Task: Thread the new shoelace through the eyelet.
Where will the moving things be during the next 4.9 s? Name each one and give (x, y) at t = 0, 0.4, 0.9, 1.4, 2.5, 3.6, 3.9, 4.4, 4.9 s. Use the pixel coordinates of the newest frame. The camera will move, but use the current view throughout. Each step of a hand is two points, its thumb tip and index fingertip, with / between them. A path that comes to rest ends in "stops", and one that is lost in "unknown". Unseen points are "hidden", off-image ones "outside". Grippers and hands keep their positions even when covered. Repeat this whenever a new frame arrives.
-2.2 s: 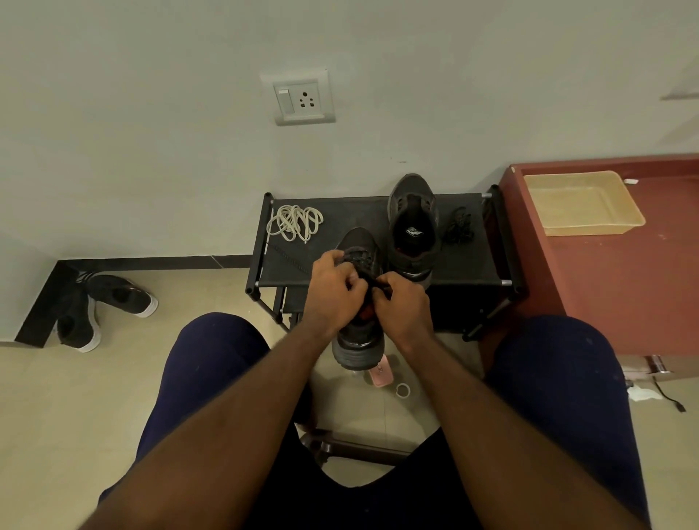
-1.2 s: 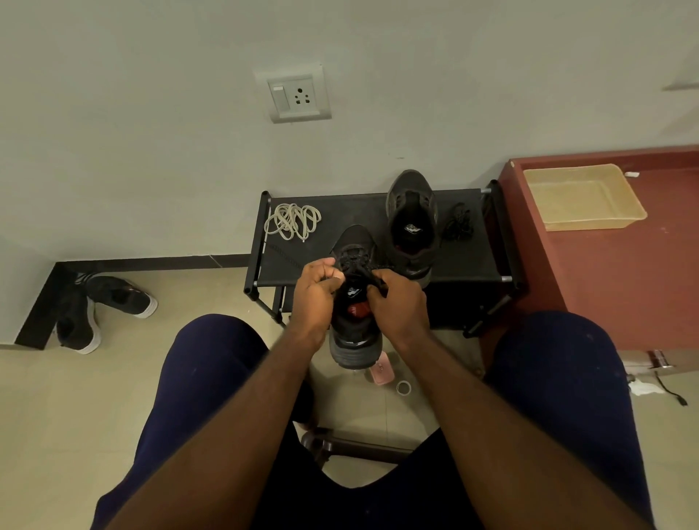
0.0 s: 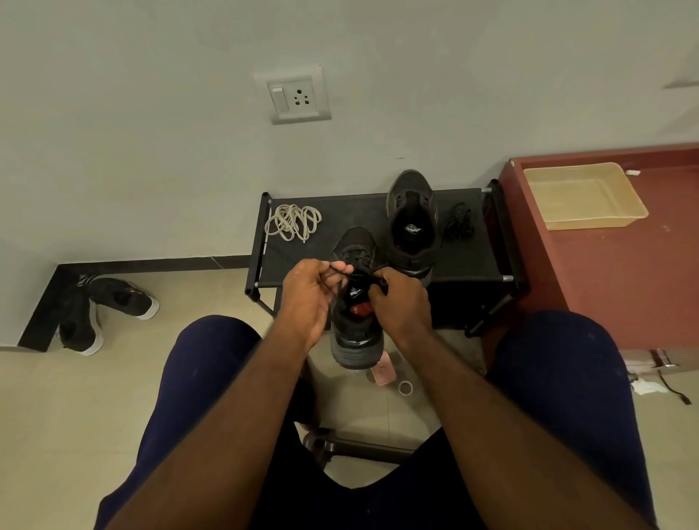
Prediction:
black sneaker: (357, 298) (356, 298) (357, 298) (354, 302) (351, 307) stops
black shoelace: (351, 266) (337, 273) (359, 261) (353, 268) stops
left hand: (329, 267)/(339, 266) (304, 245)/(308, 254) (351, 271)/(344, 273) (339, 286)/(335, 301) (340, 291)/(340, 284) (344, 296)/(346, 287) stops
right hand: (373, 284)/(372, 276) (373, 285)/(373, 278) (373, 288)/(371, 281) (379, 289)/(379, 286) (349, 299)/(356, 288) (374, 279)/(367, 289) (352, 290)/(361, 289) (358, 290)/(360, 299) (358, 291)/(363, 292)

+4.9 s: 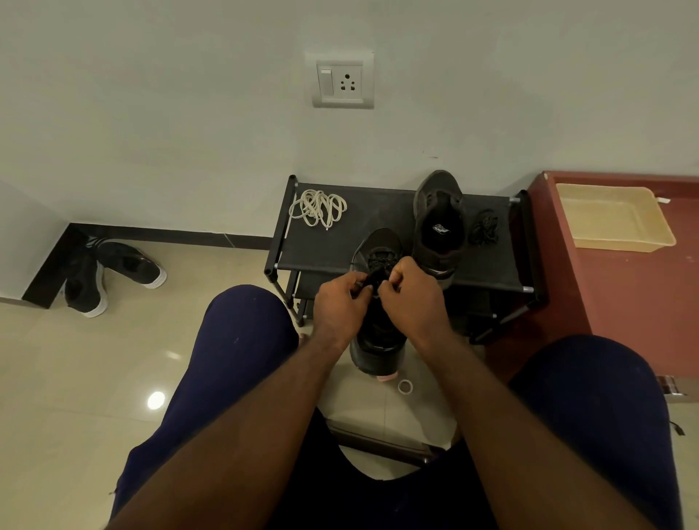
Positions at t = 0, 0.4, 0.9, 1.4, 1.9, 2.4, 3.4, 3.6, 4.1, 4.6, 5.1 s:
black sneaker: (376, 303) (375, 302) (375, 300) (376, 301) (378, 300) (380, 302) (380, 308) (381, 315) (382, 323) (386, 318) (385, 317)
black shoelace: (382, 263) (382, 263) (385, 264) (385, 263) (389, 274) (387, 239) (383, 264) (383, 264) (402, 273) (395, 283) (387, 272)
left hand: (369, 286)/(370, 279) (370, 283)/(366, 285) (368, 282)/(367, 287) (369, 280)/(367, 282) (367, 279)/(366, 278) (368, 282)/(370, 283) (365, 280)/(364, 284) (374, 288)/(374, 267) (416, 254)/(399, 270) (408, 265)/(411, 262) (381, 287)/(381, 281)
right hand: (386, 282)/(392, 284) (384, 280)/(383, 288) (382, 295)/(392, 296) (382, 288)/(394, 303) (402, 272)/(405, 285) (379, 185)/(372, 180) (404, 289)/(403, 299) (398, 298)/(399, 307) stops

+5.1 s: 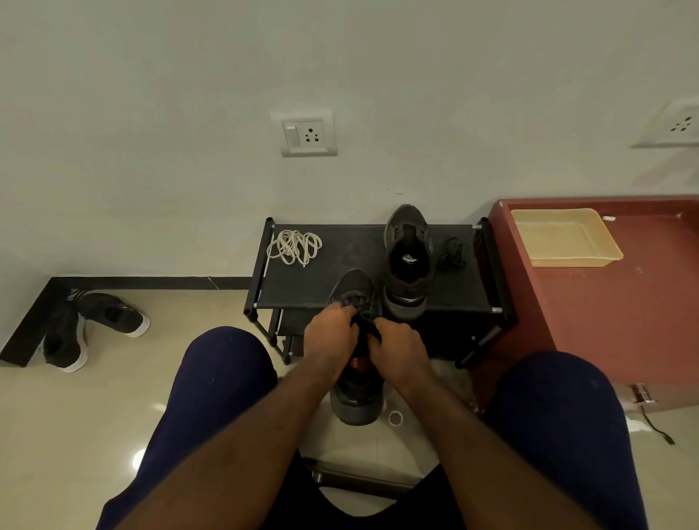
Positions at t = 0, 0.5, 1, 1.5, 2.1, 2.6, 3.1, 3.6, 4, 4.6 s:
black shoelace: (358, 304) (355, 303) (357, 304) (355, 307) (355, 307) (352, 305) (320, 297) (395, 348) (395, 346) (389, 336)
left hand: (354, 318)/(354, 313) (352, 334)/(355, 309) (350, 317)/(354, 316) (352, 338)/(352, 314) (356, 345)/(355, 322) (337, 291)/(345, 294) (298, 233)/(308, 260) (333, 317)/(337, 328) (342, 331)/(346, 329) (347, 314)/(353, 323)
right hand: (370, 332)/(373, 337) (368, 334)/(369, 337) (365, 334)/(365, 333) (365, 337)/(366, 331) (367, 341)/(371, 343) (367, 339)/(366, 332) (368, 337)/(369, 335) (364, 338)/(362, 332) (363, 337)/(359, 329) (371, 325)/(365, 312)

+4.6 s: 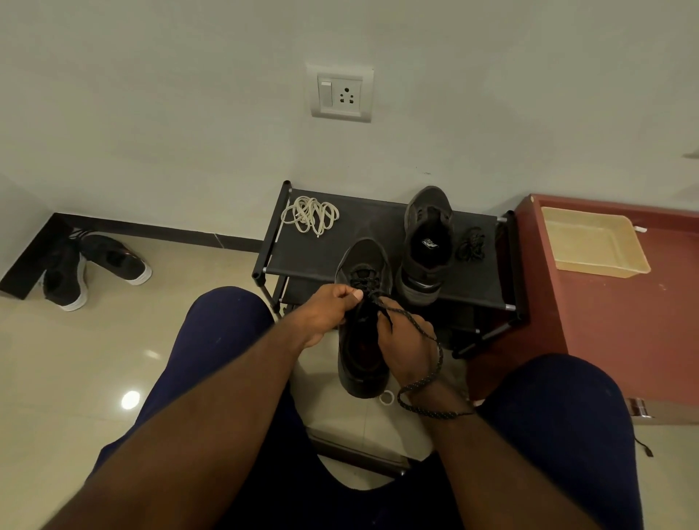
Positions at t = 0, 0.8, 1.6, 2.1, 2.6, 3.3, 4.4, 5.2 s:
black shoelace: (402, 320) (396, 316) (375, 302) (368, 289) (365, 290) (365, 285) (361, 283) (357, 280)
left hand: (361, 292)/(367, 302) (362, 294)/(363, 299) (360, 300)/(359, 307) (367, 296)/(363, 299) (353, 281)/(351, 288) (360, 290)/(360, 295) (346, 278)/(350, 288) (332, 267)/(337, 279)
right hand: (385, 307)/(379, 293) (385, 309)/(381, 299) (382, 316)/(381, 296) (383, 312)/(381, 295) (377, 315)/(378, 305) (378, 313)/(386, 311) stops

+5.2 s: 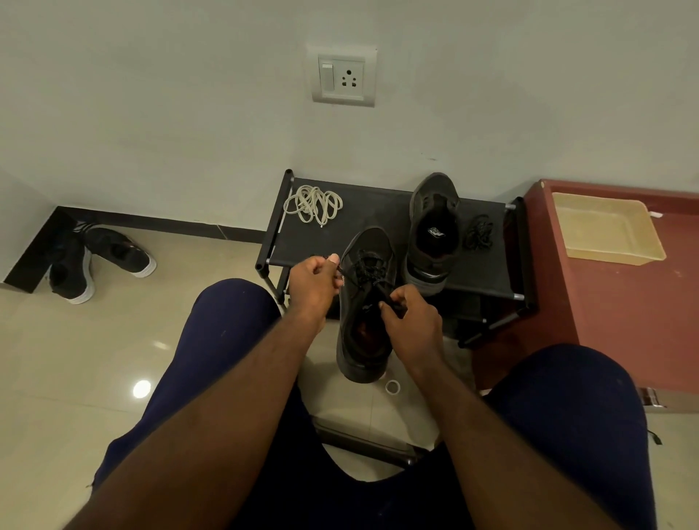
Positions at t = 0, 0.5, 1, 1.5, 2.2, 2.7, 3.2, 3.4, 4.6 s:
black shoelace: (362, 271) (366, 270) (373, 268) (374, 268) (401, 222) (330, 291) (372, 280) stops
left hand: (336, 258)/(341, 270) (342, 256)/(336, 264) (354, 290)/(351, 305) (357, 301)/(358, 310) (358, 300)/(355, 310) (352, 301)/(351, 305) (356, 305)/(352, 312) (359, 305)/(355, 310) (359, 302)/(359, 309)
right hand: (383, 304)/(390, 302) (384, 304)/(390, 301) (394, 297)/(398, 297) (377, 274)/(379, 296) (444, 120)/(412, 131) (352, 247)/(358, 228) (383, 297)/(379, 300) (380, 295)/(378, 298) (385, 297)/(384, 292)

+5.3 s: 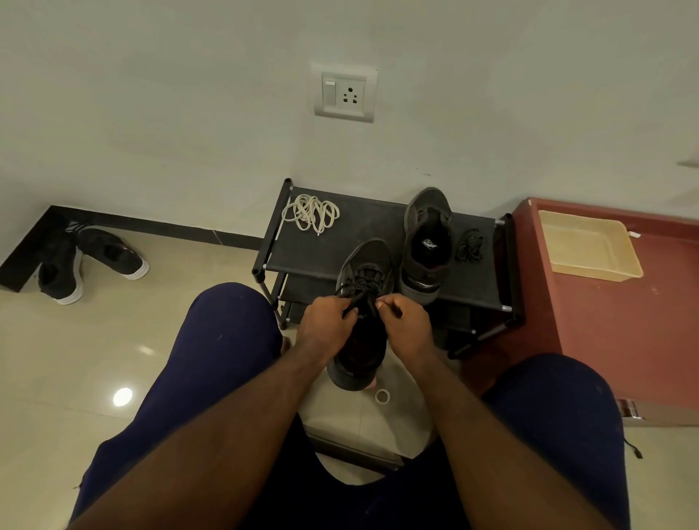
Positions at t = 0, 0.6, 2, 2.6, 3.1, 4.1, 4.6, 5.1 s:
black sneaker: (363, 315) (364, 314) (365, 313) (364, 313) (365, 313) (364, 317) (365, 316) (359, 333)
left hand: (354, 306)/(351, 313) (355, 303)/(355, 309) (357, 303)/(356, 310) (357, 304)/(355, 313) (357, 307)/(356, 316) (356, 300)/(355, 312) (361, 291)/(366, 304) (384, 269)/(394, 266)
right hand: (378, 305)/(374, 303) (404, 277)/(397, 280) (395, 279)/(391, 282) (391, 280)/(387, 280) (378, 307)/(380, 307) (370, 307)/(382, 293) (388, 314)/(383, 283) (376, 329)/(367, 295)

